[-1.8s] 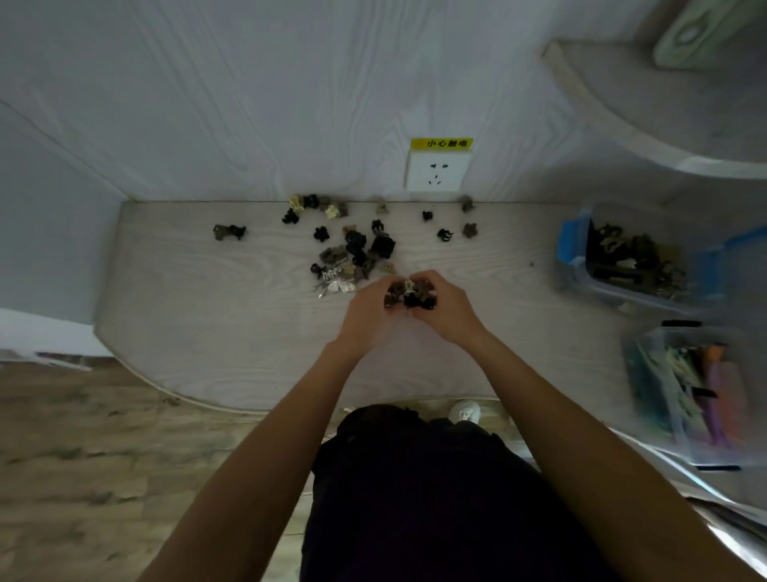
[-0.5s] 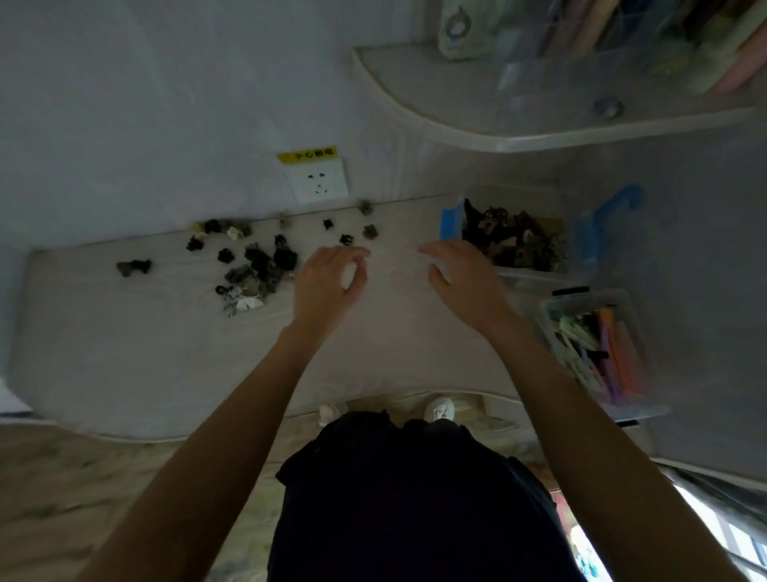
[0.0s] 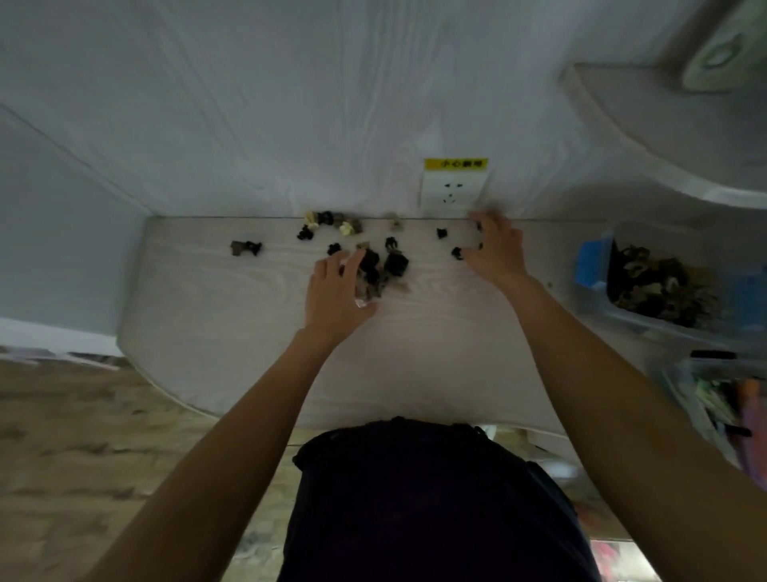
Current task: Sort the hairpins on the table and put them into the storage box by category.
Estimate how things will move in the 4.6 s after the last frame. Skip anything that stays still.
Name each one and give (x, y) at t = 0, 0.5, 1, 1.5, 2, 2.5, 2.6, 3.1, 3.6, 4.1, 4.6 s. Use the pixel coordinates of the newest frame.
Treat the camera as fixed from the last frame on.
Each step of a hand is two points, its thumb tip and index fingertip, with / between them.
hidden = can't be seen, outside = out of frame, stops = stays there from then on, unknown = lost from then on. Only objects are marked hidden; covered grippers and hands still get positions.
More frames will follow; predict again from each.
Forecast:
bunch of black hair clips: (385, 263) (395, 271) (406, 275) (422, 267) (685, 287) (710, 297) (712, 298) hidden hidden hidden hidden
left hand: (377, 301)/(358, 248) (381, 283)/(378, 251) (395, 283)/(397, 255) (426, 278)/(425, 248) (685, 308)/(696, 269) (678, 308)/(680, 298) (680, 308)/(672, 300) (669, 323)/(671, 308) (579, 291)/(584, 284) (295, 271)/(247, 236) (321, 257)/(297, 218)
right hand: (459, 251)/(470, 219) (403, 294)/(400, 252) (408, 288)/(416, 265) (432, 271)/(433, 252) (693, 300)/(710, 280) (758, 299)/(738, 269) (754, 300)/(732, 275) (732, 283)/(739, 263) (632, 296)/(619, 277) (427, 273)/(446, 237) (346, 256)/(350, 212)

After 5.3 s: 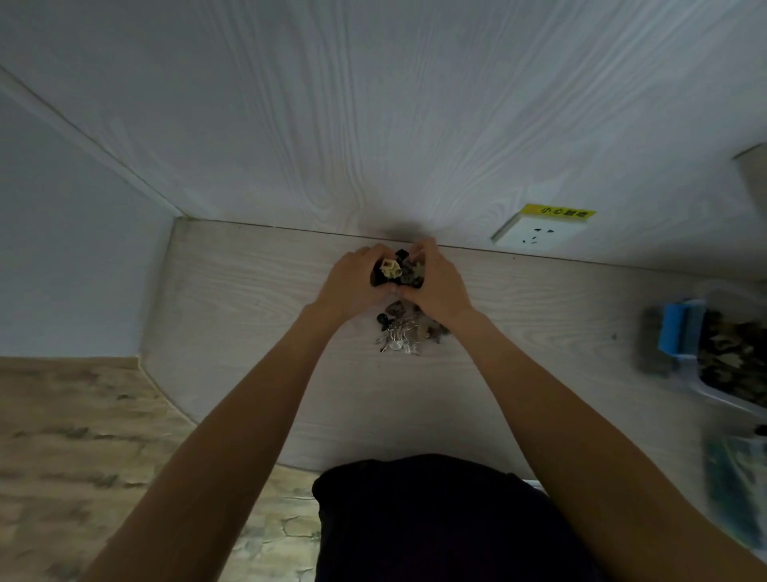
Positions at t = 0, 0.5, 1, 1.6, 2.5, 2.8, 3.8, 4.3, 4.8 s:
bunch of cream and black flower hair clips: (397, 269) (399, 273) (478, 282) (762, 357) hidden hidden hidden hidden hidden
bunch of grey and black hair clips: (409, 318) (409, 318) (409, 318) (409, 318) (409, 318) (409, 318) (422, 302) (425, 309) (470, 312)
left hand: (397, 288)/(392, 259) (397, 281)/(393, 263) (479, 286)/(479, 269) outside (606, 358)/(619, 341) (413, 359)/(384, 306) (403, 311)/(419, 283) (404, 322)/(418, 296) (467, 327)/(471, 303)
right hand: (390, 290)/(410, 254) (403, 281)/(403, 263) (482, 289)/(488, 282) outside (671, 383)/(658, 358) (469, 368)/(482, 309) (422, 324)/(434, 287) (433, 321)/(440, 300) (464, 328)/(477, 302)

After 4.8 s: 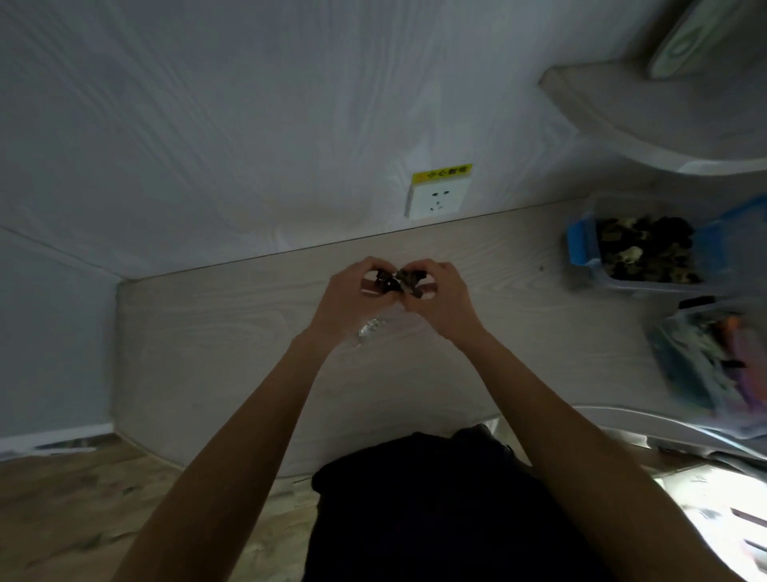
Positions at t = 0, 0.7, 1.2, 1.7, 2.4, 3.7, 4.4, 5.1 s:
bunch of grey and black hair clips: (398, 282) (699, 250) hidden hidden hidden hidden hidden hidden
silver butterfly hair clip: (370, 329) (370, 329) (370, 329) (370, 329) (370, 329) (673, 238) (685, 219) (664, 229)
left hand: (398, 295)/(395, 273) (660, 270)/(689, 245) (678, 283)/(685, 259) (636, 244)/(621, 208) (563, 280)/(566, 264) (658, 250)/(645, 221) (634, 286)/(636, 261) (626, 263)/(618, 240)
right hand: (400, 298)/(404, 272) (714, 256)/(723, 215) (692, 294)/(668, 271) (674, 290)/(659, 270) (635, 283)/(612, 278) (740, 296)/(722, 276) (673, 219)/(678, 215) (668, 229)/(659, 230)

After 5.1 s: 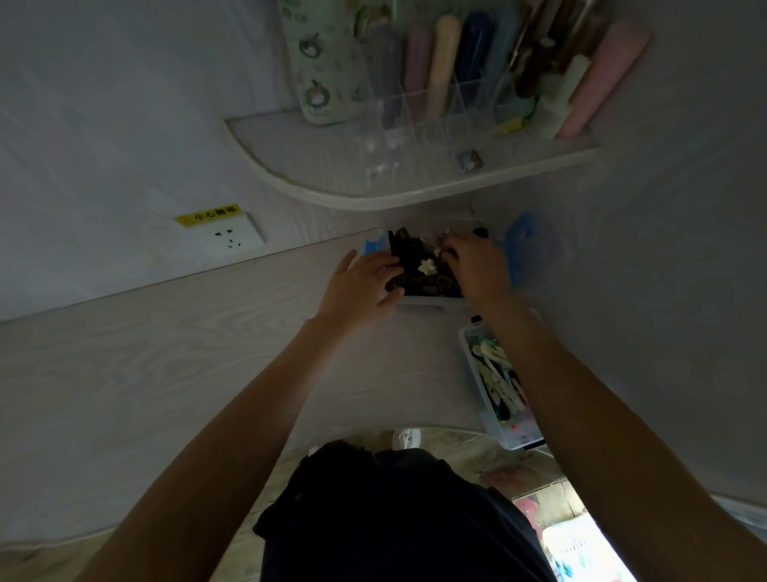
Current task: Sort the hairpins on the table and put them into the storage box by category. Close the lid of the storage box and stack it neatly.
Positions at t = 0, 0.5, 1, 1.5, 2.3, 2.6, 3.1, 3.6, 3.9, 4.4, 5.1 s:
clear storage box with blue latches: (434, 264) (434, 264) (434, 268) (424, 276) (422, 282) stops
clear lid with blue handle: (525, 242) (525, 242) (525, 242) (492, 250) (422, 257) stops
clear lid with cartoon sticker: hidden hidden hidden hidden hidden hidden hidden hidden hidden (565, 385) (525, 373)
left hand: (400, 286)/(401, 263) (398, 286)/(398, 266) (403, 310)/(400, 307) (386, 318)/(382, 297) (376, 280)/(352, 246) (376, 283)/(352, 250) (373, 281)/(359, 262) (390, 293)/(378, 260) (484, 363)/(495, 328) (488, 372)/(483, 315) (472, 341)/(460, 328)
right hand: (449, 249)/(448, 249) (439, 249)/(447, 251) (559, 270)/(566, 245) (491, 276)/(490, 245) (475, 264)/(471, 243) (468, 264)/(467, 259) (481, 261)/(491, 250) (491, 295)/(498, 263) (573, 434)/(583, 414) (584, 397)/(614, 372) (494, 448)/(504, 429)

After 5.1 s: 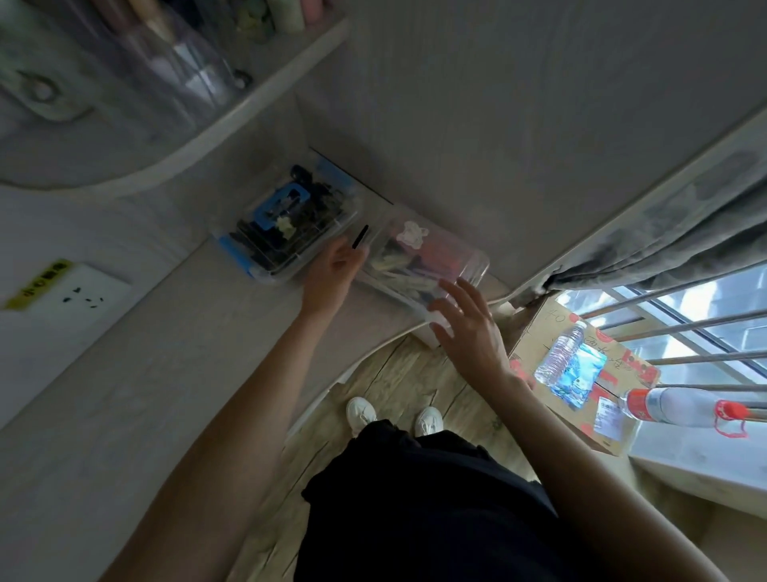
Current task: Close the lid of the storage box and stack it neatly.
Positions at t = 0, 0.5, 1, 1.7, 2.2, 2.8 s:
clear box of colorful long clips with black latches: (419, 266) (417, 276) (415, 272) (392, 263) (280, 206) (277, 174)
clear lid with cartoon sticker: (424, 252) (418, 265) (418, 262) (391, 250) (271, 190) (267, 158)
left hand: (364, 250)/(354, 249) (369, 280)/(360, 259) (371, 287)/(361, 254) (344, 292)/(324, 259) (254, 252)/(219, 230) (247, 243)/(252, 241)
right hand: (434, 324)/(431, 303) (462, 294)/(474, 270) (464, 289)/(464, 283) (451, 281)/(458, 252) (330, 194)/(329, 164) (322, 227)/(336, 182)

